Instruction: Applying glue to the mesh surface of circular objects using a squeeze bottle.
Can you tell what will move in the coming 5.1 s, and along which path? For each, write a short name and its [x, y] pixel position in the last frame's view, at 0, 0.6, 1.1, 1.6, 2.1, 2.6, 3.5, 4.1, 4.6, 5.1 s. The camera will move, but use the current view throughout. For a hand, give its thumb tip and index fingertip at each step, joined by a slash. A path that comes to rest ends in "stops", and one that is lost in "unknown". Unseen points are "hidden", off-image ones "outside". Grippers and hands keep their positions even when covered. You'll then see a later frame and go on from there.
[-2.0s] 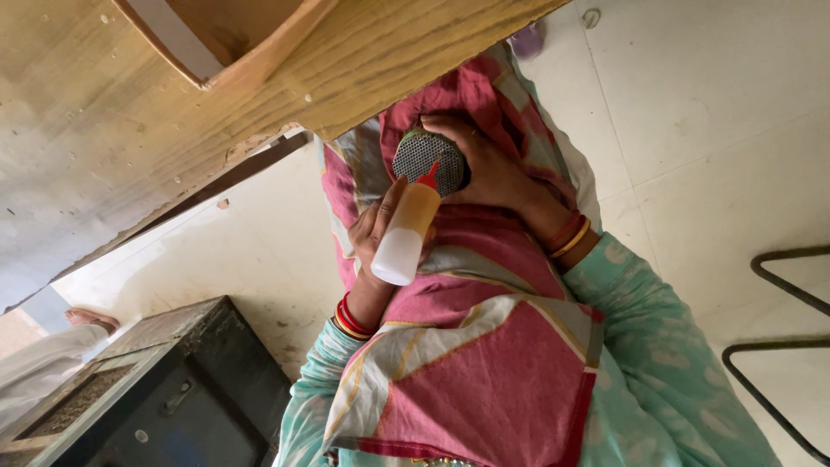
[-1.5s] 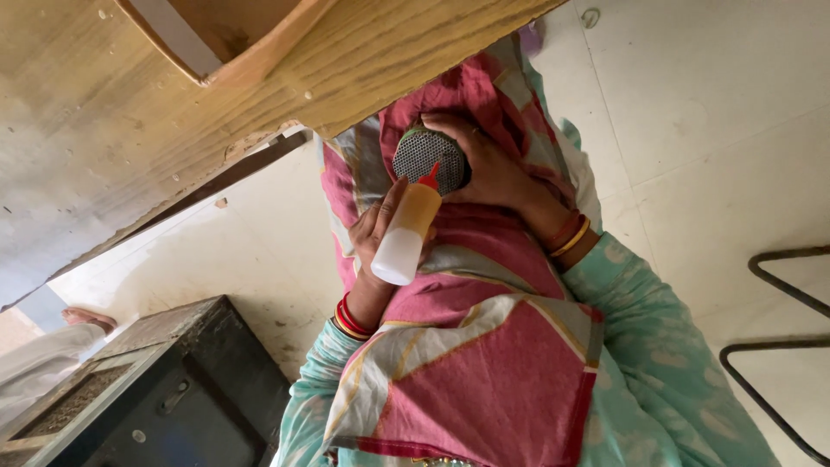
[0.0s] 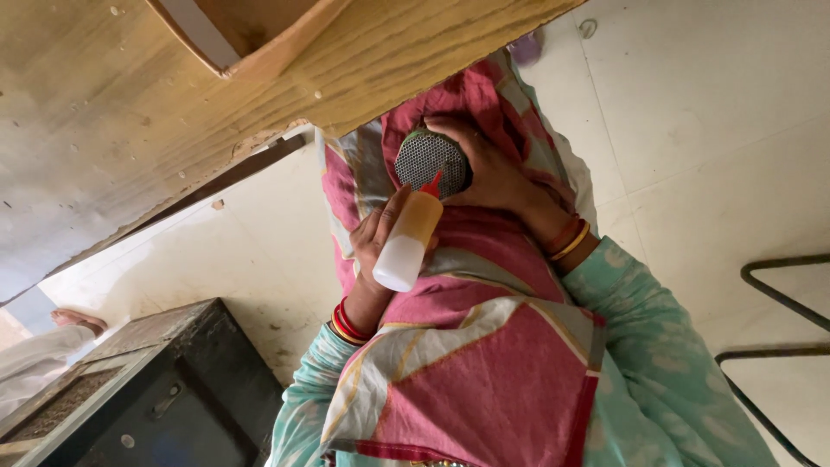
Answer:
glue squeeze bottle with red nozzle: [409, 236] [410, 239] [411, 240] [410, 241] [409, 244] [408, 246] [410, 246] [409, 250] stops
left hand: [439, 230]/[402, 186] [440, 233]/[404, 188] [439, 231]/[405, 189] [441, 237]/[404, 191] [439, 237]/[405, 194] [440, 240]/[406, 195] [439, 241]/[406, 197] stops

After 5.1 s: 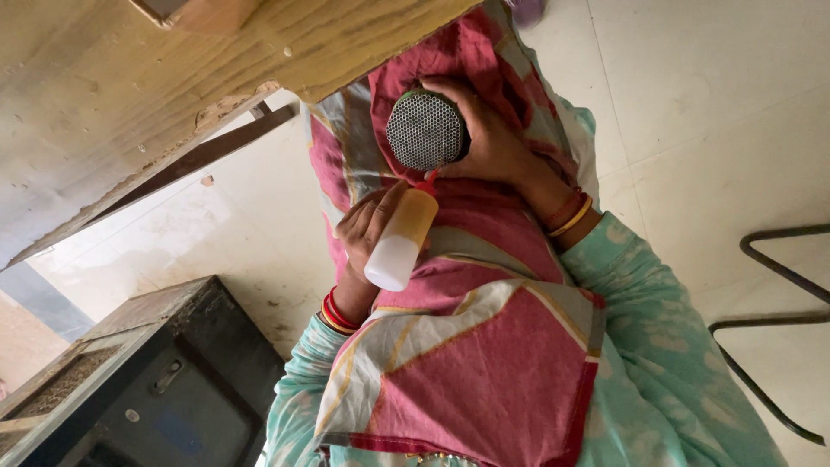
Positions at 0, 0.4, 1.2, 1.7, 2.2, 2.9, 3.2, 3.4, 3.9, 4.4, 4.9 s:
glue squeeze bottle with red nozzle: [403, 235] [403, 234] [409, 235] [405, 237] [399, 229] [412, 218] [410, 220] [411, 218] [410, 219] [409, 224] [406, 227]
left hand: [429, 221]/[400, 181] [430, 224]/[401, 181] [427, 221]/[405, 179] [429, 222]/[404, 182] [430, 225]/[396, 176] [440, 209]/[400, 164] [442, 210]/[402, 166] [440, 208]/[402, 166] [440, 209]/[403, 168] [437, 214]/[401, 170] [440, 219]/[400, 171]

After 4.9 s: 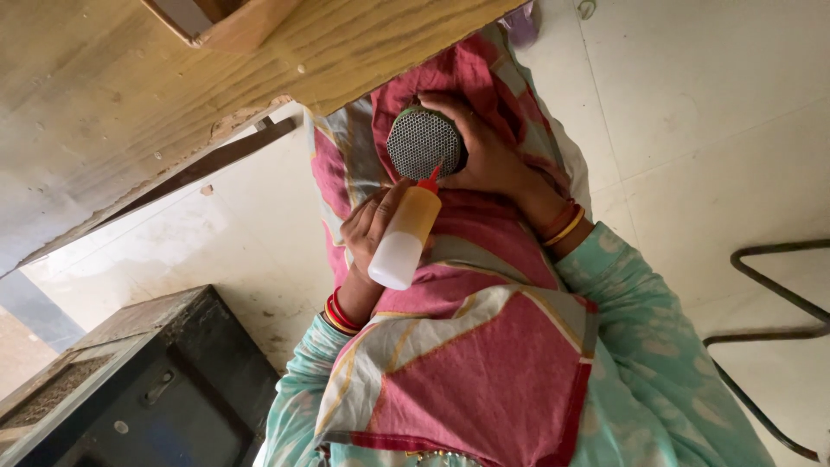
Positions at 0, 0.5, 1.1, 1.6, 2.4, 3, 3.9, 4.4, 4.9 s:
glue squeeze bottle with red nozzle: [406, 232] [413, 216] [413, 216] [397, 212] [403, 212] [402, 211] [403, 215] [403, 219] [391, 218]
left hand: [439, 226]/[402, 179] [446, 213]/[403, 162] [440, 209]/[403, 165] [427, 197]/[388, 158] [433, 201]/[392, 159] [431, 203]/[391, 160] [432, 207]/[393, 165] [433, 210]/[394, 167] [408, 222]/[382, 173]

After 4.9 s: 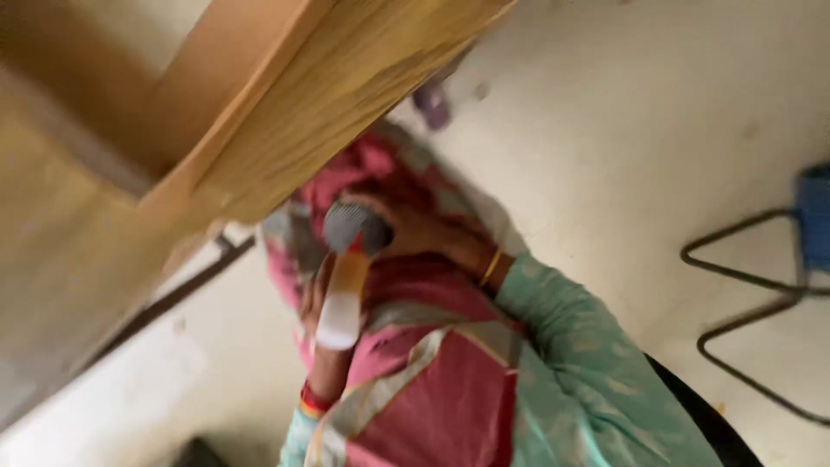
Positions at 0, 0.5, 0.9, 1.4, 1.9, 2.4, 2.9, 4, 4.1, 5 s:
glue squeeze bottle with red nozzle: [344, 296] [332, 292] [324, 290] [351, 303] [355, 300] [357, 302] stops

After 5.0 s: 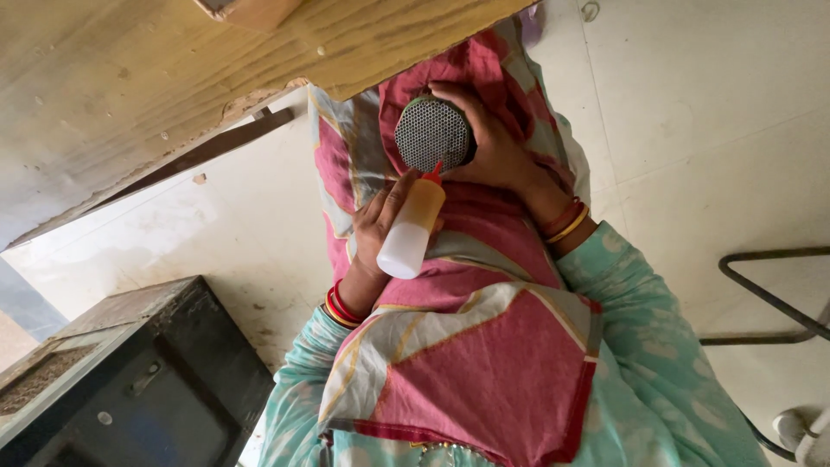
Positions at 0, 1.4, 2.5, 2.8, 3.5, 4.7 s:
glue squeeze bottle with red nozzle: [412, 224] [410, 230] [409, 234] [409, 230] [408, 234] [386, 176]
round mesh-topped bundle: [433, 134] [432, 132] [434, 129] [433, 127] [435, 124] [471, 102]
left hand: [442, 214]/[411, 168] [444, 225]/[411, 173] [442, 228]/[409, 177] [441, 227]/[408, 178] [440, 230]/[408, 181] [397, 196]/[398, 176]
right hand: [433, 181]/[437, 91] [434, 179]/[438, 88] [432, 179]/[440, 84] [435, 176]/[444, 82] [434, 172]/[448, 81] [457, 159]/[497, 65]

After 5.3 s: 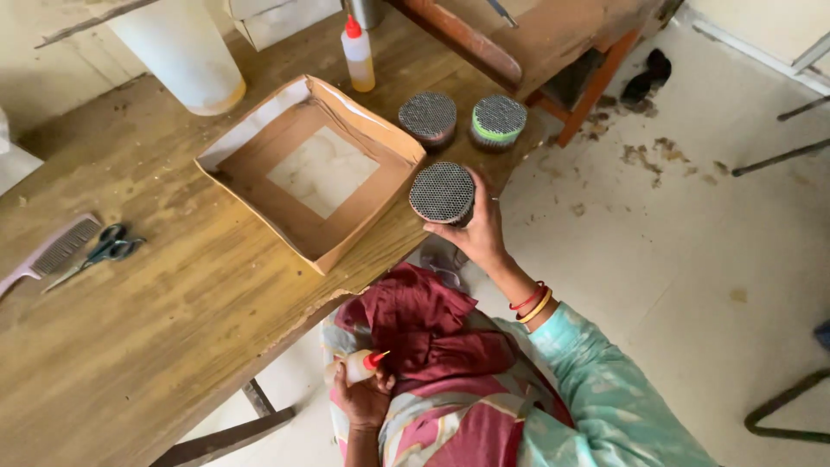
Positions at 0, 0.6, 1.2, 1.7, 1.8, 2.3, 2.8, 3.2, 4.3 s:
glue squeeze bottle with red nozzle: [355, 367] [361, 379] [366, 384] [357, 395] [354, 391] [346, 370] stops
round mesh-topped bundle: [442, 195] [425, 206] stops
round mesh-topped bundle with green band: [498, 122] [498, 122] [498, 122] [498, 122] [498, 122] [486, 115] [502, 118] [507, 118] [473, 122]
left hand: [336, 364]/[367, 353] [341, 379]/[370, 370] [344, 381]/[373, 373] [333, 391]/[363, 381] [331, 388]/[362, 379] [326, 368]/[356, 361] stops
right hand: [429, 230]/[468, 166] [648, 309]/[579, 128] [607, 340]/[589, 193] [550, 320]/[562, 232] [498, 251]/[542, 193] [461, 144]/[527, 83] [468, 147]/[537, 101] [473, 146]/[540, 104] [449, 150]/[480, 90]

